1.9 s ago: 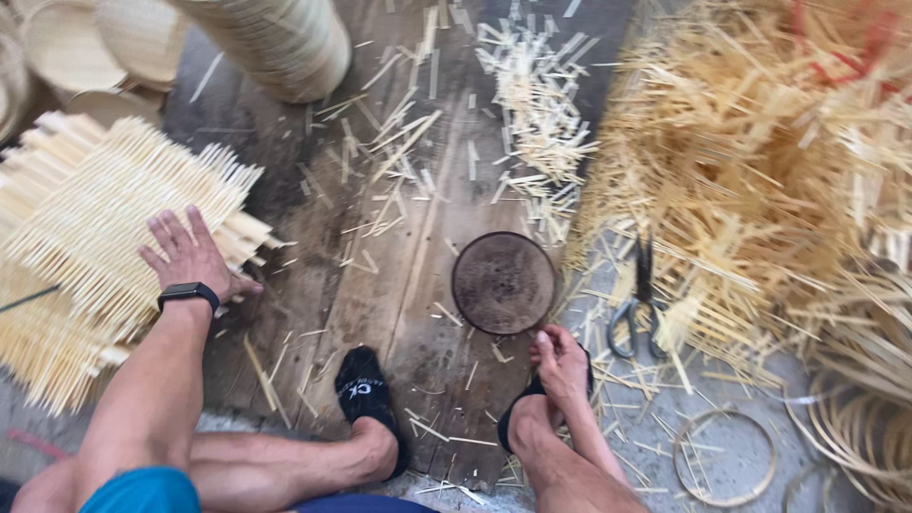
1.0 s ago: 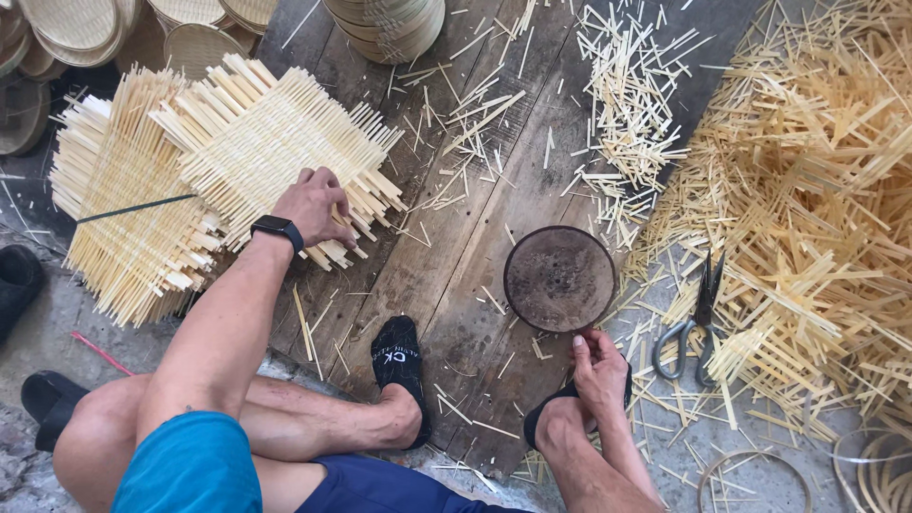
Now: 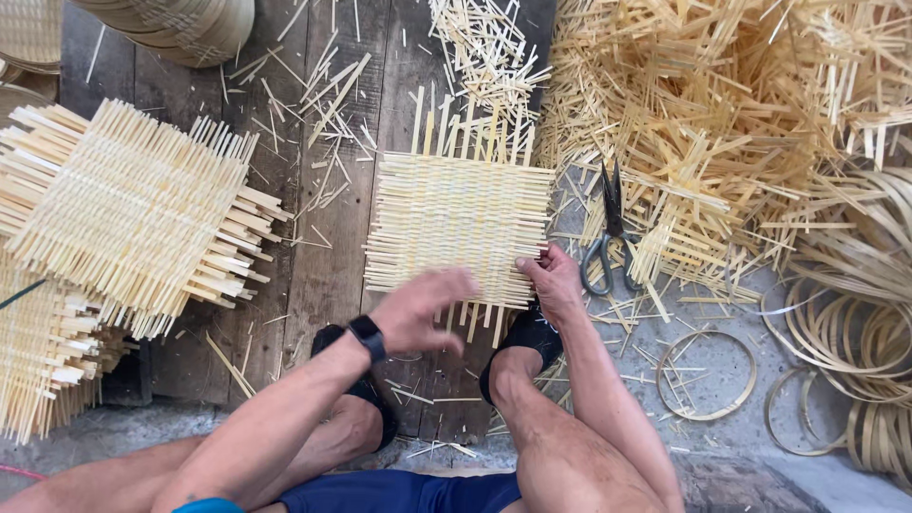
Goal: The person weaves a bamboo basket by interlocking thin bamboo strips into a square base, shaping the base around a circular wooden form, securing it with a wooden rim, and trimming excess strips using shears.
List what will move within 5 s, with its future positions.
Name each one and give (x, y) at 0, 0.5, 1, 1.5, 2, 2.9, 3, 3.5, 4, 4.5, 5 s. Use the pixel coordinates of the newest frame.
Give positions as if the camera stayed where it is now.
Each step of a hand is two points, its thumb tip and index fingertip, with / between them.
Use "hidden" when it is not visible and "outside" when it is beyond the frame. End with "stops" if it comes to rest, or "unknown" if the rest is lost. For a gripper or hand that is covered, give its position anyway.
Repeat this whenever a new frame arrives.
woven bamboo basket base: (460, 228) (463, 234) (465, 230) (467, 210) (465, 199) (484, 208) stops
bamboo rim hoop: (705, 375) (705, 375) (705, 375) (705, 375) (750, 360) (593, 452) (588, 452) (536, 486) (541, 466) (466, 272) (466, 311)
left hand: (458, 352)/(476, 290) (414, 245)/(404, 228) (428, 246)/(390, 183) (454, 283)/(486, 232) (454, 285)/(483, 224) (496, 260)/(497, 268) (491, 260)/(490, 270) (478, 225)/(476, 303) (452, 223)/(457, 299) (362, 181)/(393, 197) (421, 190)/(407, 222)
right hand: (517, 262)/(521, 248) (513, 260)/(519, 246) (515, 255)/(523, 245) (569, 261)/(582, 256) (680, 368)/(681, 368) (548, 307)/(579, 284) (538, 315)/(567, 295) (492, 329)/(500, 313) (487, 318)/(486, 299) (611, 217)/(560, 221) (578, 207)/(584, 255)

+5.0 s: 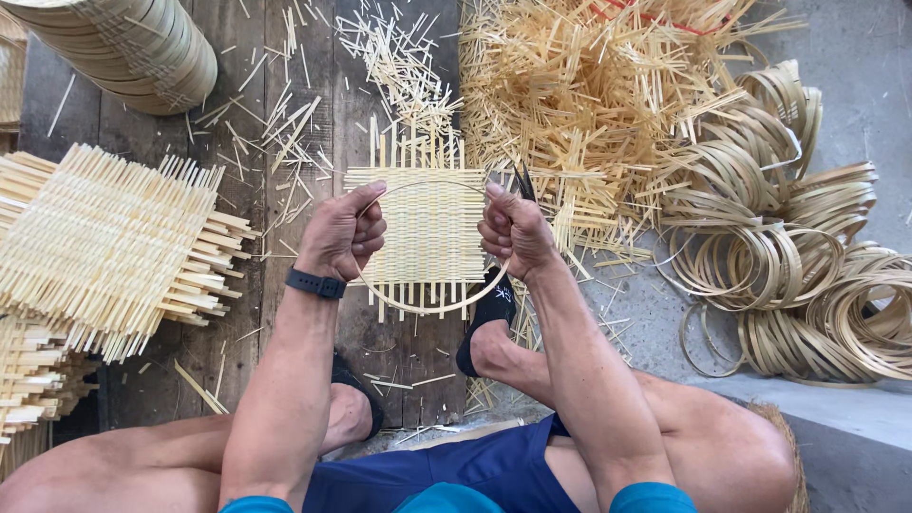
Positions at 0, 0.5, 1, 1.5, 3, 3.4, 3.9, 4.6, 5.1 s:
woven bamboo basket base: (419, 228) (419, 228) (419, 228) (419, 228) (440, 198) (441, 208) (438, 209) (433, 215) (426, 232)
bamboo rim hoop: (432, 247) (415, 214) (419, 223) (420, 226) hidden (440, 229) (437, 222) (434, 223) (430, 233)
left hand: (377, 183)/(368, 209) (352, 189)/(349, 193) (371, 226)/(367, 215) (370, 227)/(366, 220) (408, 194)/(412, 184) (422, 191)/(420, 187) (422, 187)/(419, 181) (424, 189)/(421, 182) (425, 192)/(426, 188)
right hand: (494, 184)/(505, 220) (474, 214)/(476, 204) (465, 224)/(469, 216) (468, 224)/(471, 218) (402, 289)/(407, 218) (399, 289)/(401, 236) (399, 277)/(396, 237) (401, 282)/(398, 241) (438, 194)/(446, 178)

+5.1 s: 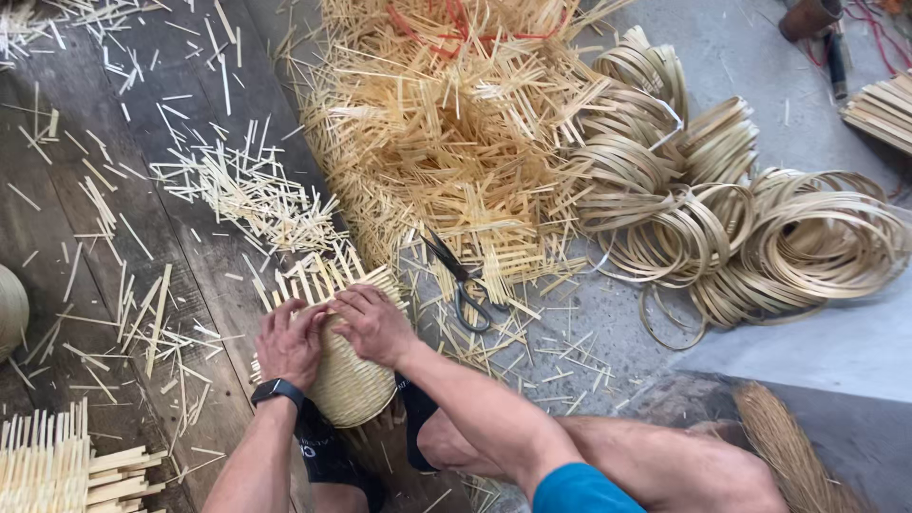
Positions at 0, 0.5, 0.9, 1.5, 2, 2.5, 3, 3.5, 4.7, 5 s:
round dark wooden form: hidden hidden hidden hidden hidden hidden hidden (324, 348) (344, 366) (337, 375)
large metal shears: (463, 279) (463, 279) (463, 279) (463, 279) (463, 279) (463, 279) (463, 279) (463, 279) (462, 306) (410, 366)
left hand: (323, 315)/(322, 307) (319, 316)/(317, 320) (325, 312)/(318, 322) (331, 306)/(331, 309) (341, 305)/(327, 323) (310, 323)/(315, 343) (314, 333)/(305, 343) (340, 406)/(343, 390) (376, 400)/(349, 345) (373, 390)/(336, 349)
right hand: (334, 326)/(335, 303) (336, 310)/(344, 312) (341, 301)/(359, 299) (352, 304)/(371, 306) (359, 304)/(368, 285) (338, 311)/(353, 325) (399, 273)/(407, 273) (491, 321)/(498, 317) (442, 357)/(449, 350) (412, 393)/(430, 397)

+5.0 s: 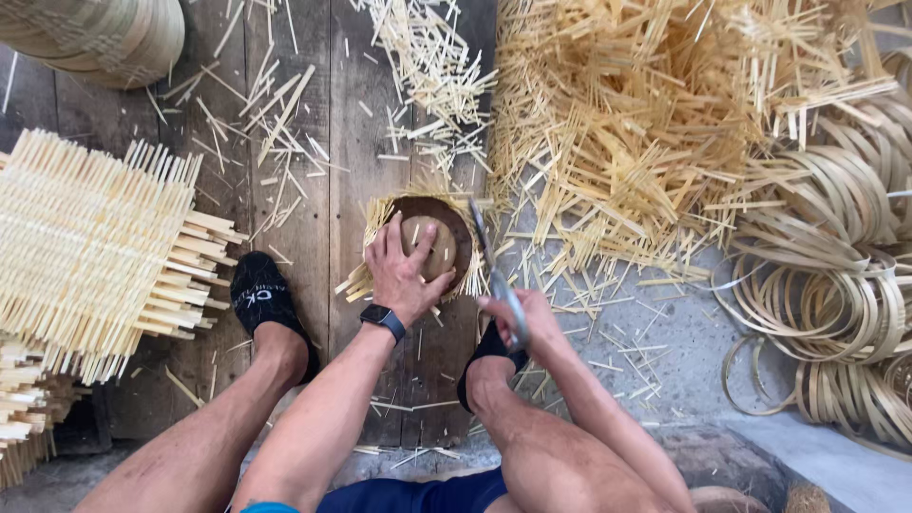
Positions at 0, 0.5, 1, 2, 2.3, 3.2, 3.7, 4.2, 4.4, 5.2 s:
large metal shears: (494, 278) (597, 286) (548, 278) (511, 255) (494, 238) (513, 246) (517, 243) (514, 242) (514, 237) (504, 235)
left hand: (449, 280)/(437, 224) (432, 291)/(449, 244) (441, 286)/(441, 230) (454, 285)/(449, 230) (449, 291)/(451, 235) (464, 276)/(419, 230) (452, 295)/(444, 235) (457, 273)/(392, 224) stops
right hand: (483, 304)/(496, 316) (542, 315)/(538, 308) (533, 299)/(556, 311) (528, 255)/(542, 249) (509, 245)/(529, 232) (513, 266)/(545, 241) (526, 257)/(550, 238) (523, 261)/(542, 232) (521, 264)/(548, 230) (517, 255)/(537, 234)

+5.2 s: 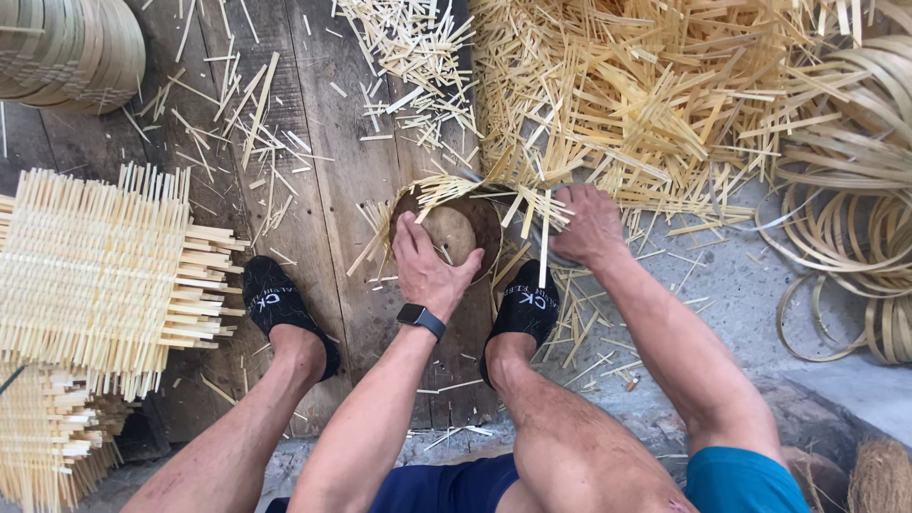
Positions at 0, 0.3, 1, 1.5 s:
large metal shears: (524, 202) (536, 211) (510, 209) (503, 211)
left hand: (479, 255)/(405, 210) (467, 268)/(421, 200) (467, 259)/(433, 193) (465, 257)/(422, 196)
right hand: (543, 222)/(563, 195) (558, 219)/(570, 208) (526, 227)/(554, 197) (515, 233)/(543, 201)

